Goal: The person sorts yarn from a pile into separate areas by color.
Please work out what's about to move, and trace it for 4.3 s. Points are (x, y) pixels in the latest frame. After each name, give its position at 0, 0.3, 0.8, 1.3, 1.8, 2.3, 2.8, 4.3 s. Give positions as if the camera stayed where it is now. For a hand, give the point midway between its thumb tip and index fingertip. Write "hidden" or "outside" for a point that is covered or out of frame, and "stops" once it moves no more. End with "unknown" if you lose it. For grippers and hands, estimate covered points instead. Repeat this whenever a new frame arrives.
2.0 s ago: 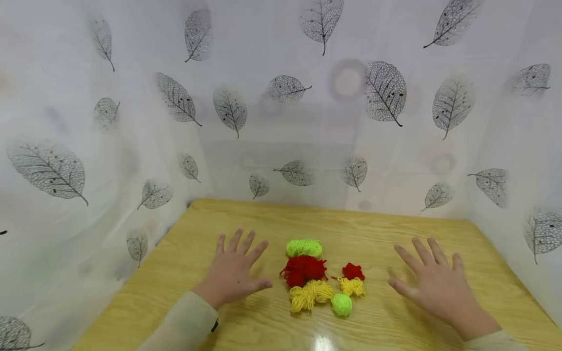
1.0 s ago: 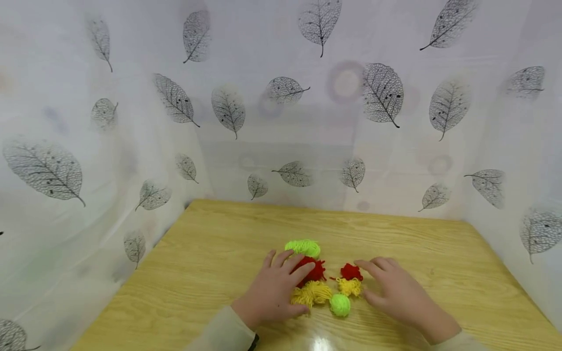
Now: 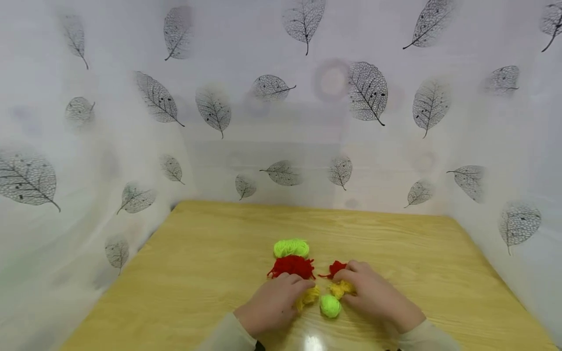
small yellow yarn bundle: (342, 289) (344, 291) (356, 286) (388, 299) (392, 278) (424, 264) (430, 271) (433, 274)
large yellow yarn skein: (307, 296) (305, 299) (304, 302) (304, 301) (304, 302) (303, 302) (304, 302) (414, 288)
left hand: (309, 299) (305, 300) (301, 306) (302, 306) (301, 305) (299, 303) (300, 304) (410, 279)
right hand: (339, 290) (341, 294) (355, 287) (380, 284) (391, 279) (423, 263) (429, 271) (435, 273)

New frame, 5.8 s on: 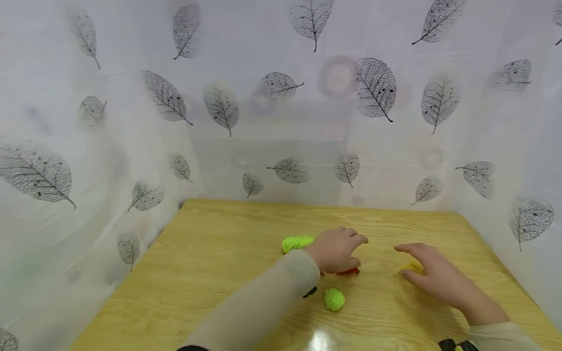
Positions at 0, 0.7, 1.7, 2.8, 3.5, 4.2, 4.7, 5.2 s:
small green yarn ball: (334, 299) (334, 299) (335, 267) (334, 219) (331, 225) stops
green yarn skein: (297, 243) (297, 243) (301, 246) (302, 248) (303, 243) (314, 225) (309, 225) (309, 225)
left hand: (365, 253) (298, 239) (296, 247) (297, 249) (296, 244) (306, 224) (306, 223) (308, 239)
right hand: (395, 260) (339, 293) (332, 269) (333, 219) (333, 224) (336, 228) (340, 228) (339, 238)

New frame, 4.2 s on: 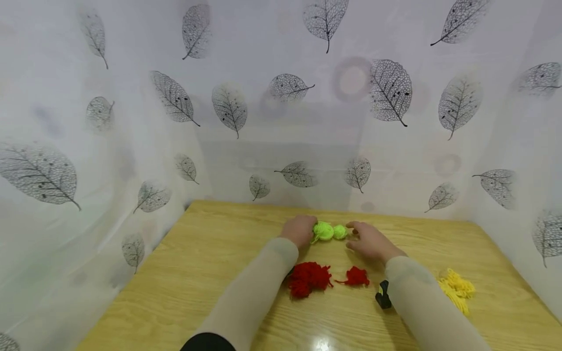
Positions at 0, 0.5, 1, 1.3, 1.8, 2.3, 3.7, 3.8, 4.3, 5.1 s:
large red yarn bundle: (308, 279) (308, 279) (308, 279) (308, 279) (313, 277) (311, 284) (245, 264) (245, 263) (243, 264) (238, 266)
small red yarn bundle: (357, 277) (357, 277) (357, 277) (357, 277) (356, 277) (358, 277) (357, 277) (357, 277) (356, 278) (301, 271)
left hand: (314, 230) (314, 229) (316, 246) (315, 263) (315, 278) (311, 282) (246, 259) (245, 258) (241, 261) (227, 252)
right hand: (346, 235) (349, 235) (349, 246) (349, 261) (351, 277) (354, 273) (353, 274) (353, 275) (352, 276) (298, 270)

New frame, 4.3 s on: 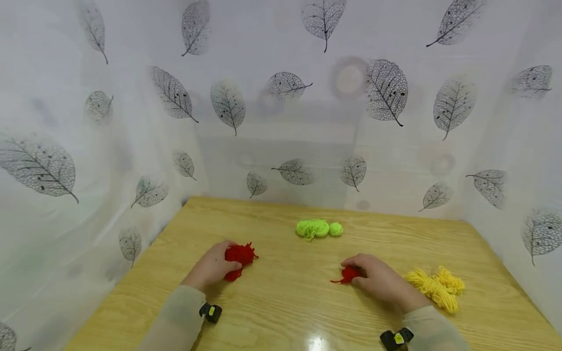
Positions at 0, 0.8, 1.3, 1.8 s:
small red yarn bundle: (350, 274) (296, 266) (256, 267) (250, 267)
left hand: (238, 256) (223, 248) stops
right hand: (346, 272) (293, 265) (254, 268) (249, 271)

